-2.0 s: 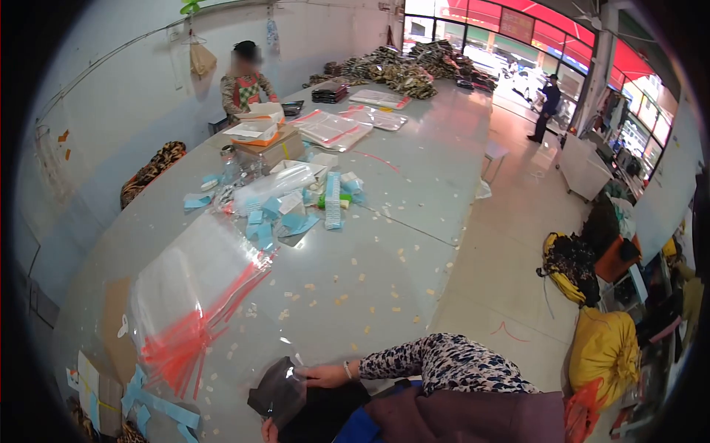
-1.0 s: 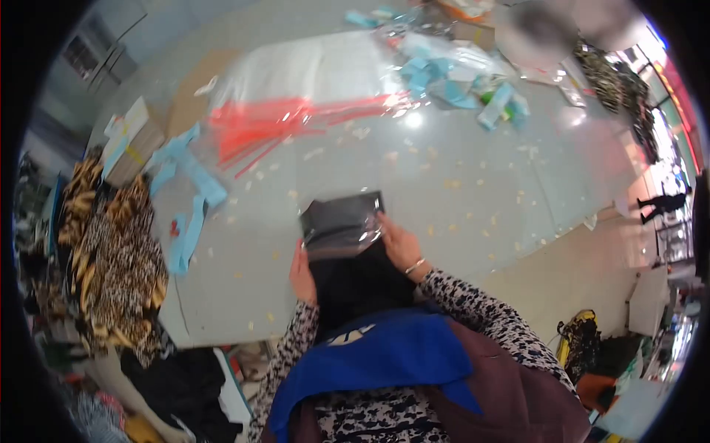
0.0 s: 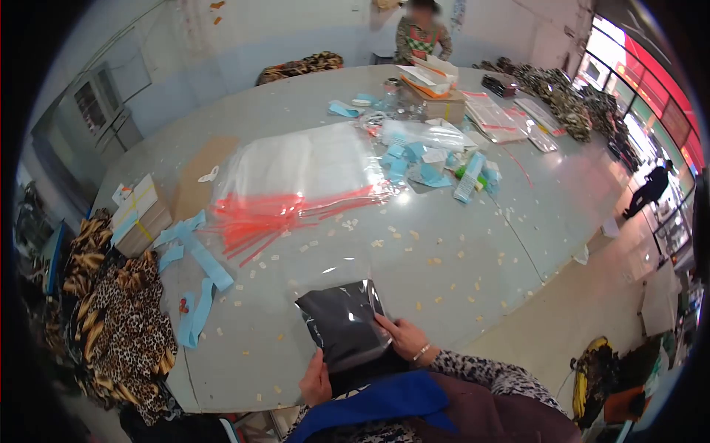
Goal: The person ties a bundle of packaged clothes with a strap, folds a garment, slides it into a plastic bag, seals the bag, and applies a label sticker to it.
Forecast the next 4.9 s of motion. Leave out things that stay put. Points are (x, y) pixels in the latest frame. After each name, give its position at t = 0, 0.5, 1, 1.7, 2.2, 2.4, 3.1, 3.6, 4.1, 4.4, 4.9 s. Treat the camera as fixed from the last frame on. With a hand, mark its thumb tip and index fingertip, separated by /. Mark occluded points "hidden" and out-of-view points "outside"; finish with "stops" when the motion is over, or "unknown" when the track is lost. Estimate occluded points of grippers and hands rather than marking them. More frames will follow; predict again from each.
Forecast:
folded black garment: (349, 332) (334, 294) (325, 302) (304, 321) (302, 309) (303, 305) (301, 309) stops
clear plastic bag: (338, 310) (336, 297) (327, 306) (306, 320) (303, 309) (304, 305) (304, 312) stops
long blue strip of labels: (215, 280) (215, 280) (215, 280) (215, 280) (215, 280) (215, 280) (215, 280) (215, 281) (240, 293) (252, 299) (221, 313)
left hand: (322, 366)/(320, 352) (313, 352)/(308, 338) (322, 367)/(316, 356) (362, 374)/(352, 338) (361, 377)/(363, 351) (326, 364)/(323, 349) (305, 323)/(281, 293) (218, 281)/(203, 283) (226, 289)/(214, 277) (237, 300)/(230, 289) (204, 309)/(219, 310)
right hand: (389, 336)/(378, 320) (374, 320)/(370, 308) (371, 333)/(363, 320) (317, 306)/(308, 284) (287, 313)/(278, 293) (291, 304)/(284, 286) (317, 310)/(314, 285) (286, 282)/(284, 275) (235, 277)/(238, 270) (226, 276)/(240, 262) (234, 315)/(227, 312)

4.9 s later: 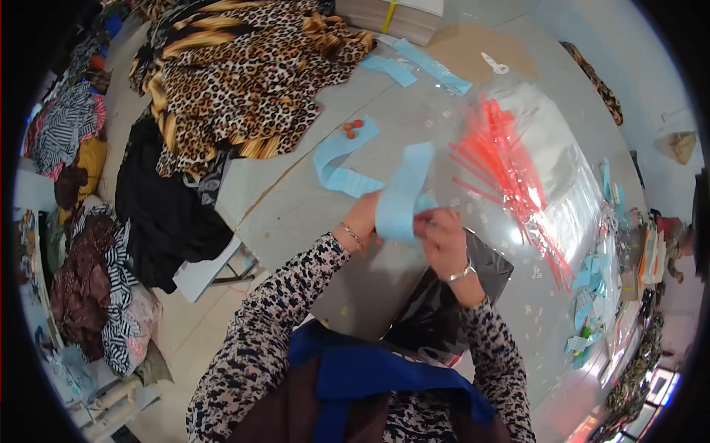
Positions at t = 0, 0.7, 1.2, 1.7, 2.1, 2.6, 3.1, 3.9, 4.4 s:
folded black garment: (446, 301) (446, 301) (446, 301) (446, 301) (446, 301) (446, 301) (454, 302) (514, 334) (500, 314)
clear plastic bag: (446, 301) (446, 301) (446, 301) (446, 301) (446, 301) (446, 301) (452, 305) (509, 338) (495, 319)
long blue strip of labels: (394, 199) (409, 256) (417, 258) (429, 251) (435, 238) (417, 197) stops
small white label sticker: hidden (394, 315) (403, 320) (417, 327) (417, 330) (504, 273) (504, 280) hidden hidden
left hand: (401, 192)/(404, 202) (389, 307)/(391, 293) (398, 311)/(399, 297) (414, 306)/(410, 305) (419, 297)/(410, 295) (380, 261)/(367, 234) (413, 363)/(443, 334) (441, 367)/(440, 359) (454, 325)/(446, 311)
right hand: (420, 238)/(419, 228) (413, 270)/(406, 253) (408, 331)/(414, 326) (421, 332)/(425, 332) (424, 331)/(428, 333) (506, 273)/(504, 273) (496, 304)/(500, 300) (451, 347)/(467, 328) (478, 361)/(482, 359)

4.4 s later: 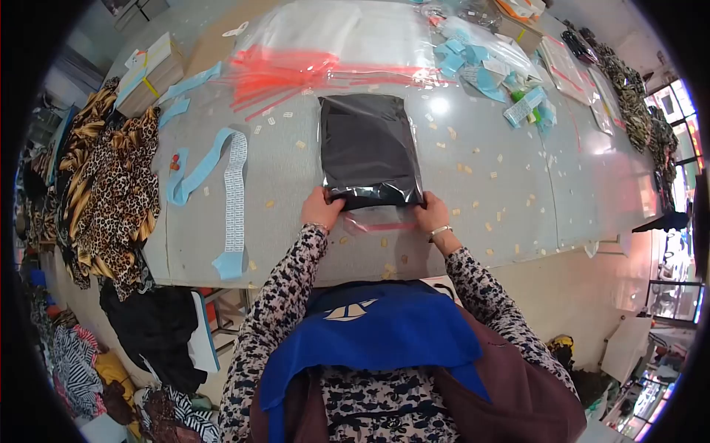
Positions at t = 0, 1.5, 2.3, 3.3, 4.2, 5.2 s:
folded black garment: (368, 152) (363, 151) (364, 155) (364, 155) (364, 155) (353, 165)
clear plastic bag: (369, 159) (363, 158) (365, 158) (365, 158) (359, 168) (352, 164)
left hand: (342, 199)/(325, 196) (341, 188)/(313, 171) (358, 202)/(379, 180) (339, 217)/(370, 198) (302, 239)/(310, 232) (309, 213)/(303, 196)
right hand: (412, 206)/(419, 201) (333, 237)/(343, 229) (347, 231)/(349, 224) (440, 319)/(444, 310) (405, 235)/(402, 233) (403, 222)/(408, 203)

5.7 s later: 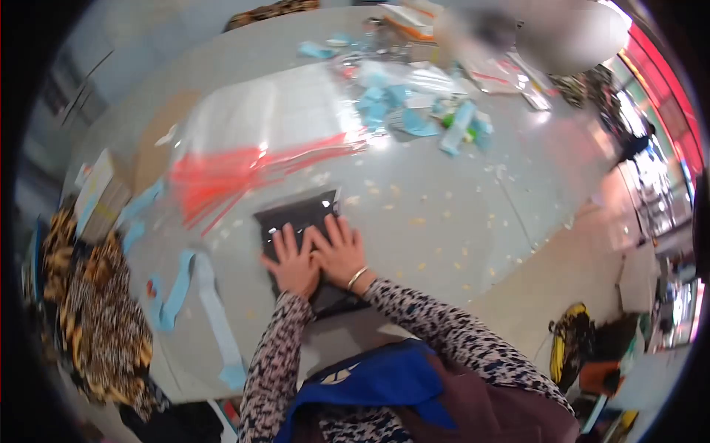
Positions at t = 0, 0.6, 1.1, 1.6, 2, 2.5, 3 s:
folded black garment: (314, 253) (324, 250) (350, 283) (462, 218) (479, 209) (432, 254) hidden
clear plastic bag: (314, 253) (326, 249) (351, 284) (462, 218) (479, 209) (432, 254) hidden
long blue strip of labels: (203, 269) (203, 269) (203, 269) (203, 269) (203, 269) (203, 269) (170, 273)
left hand: (314, 255)/(305, 231) (316, 258)/(306, 234) (349, 278)/(333, 254) (354, 295)/(342, 272) (302, 321)/(287, 306) (227, 374)/(211, 369) (185, 434)/outside
right hand: (316, 255)/(314, 229) (320, 256)/(320, 228) (368, 270)/(373, 261) (492, 207)/(489, 208) (503, 193)/(514, 188) (272, 345)/(250, 345) (186, 272)/(174, 271)

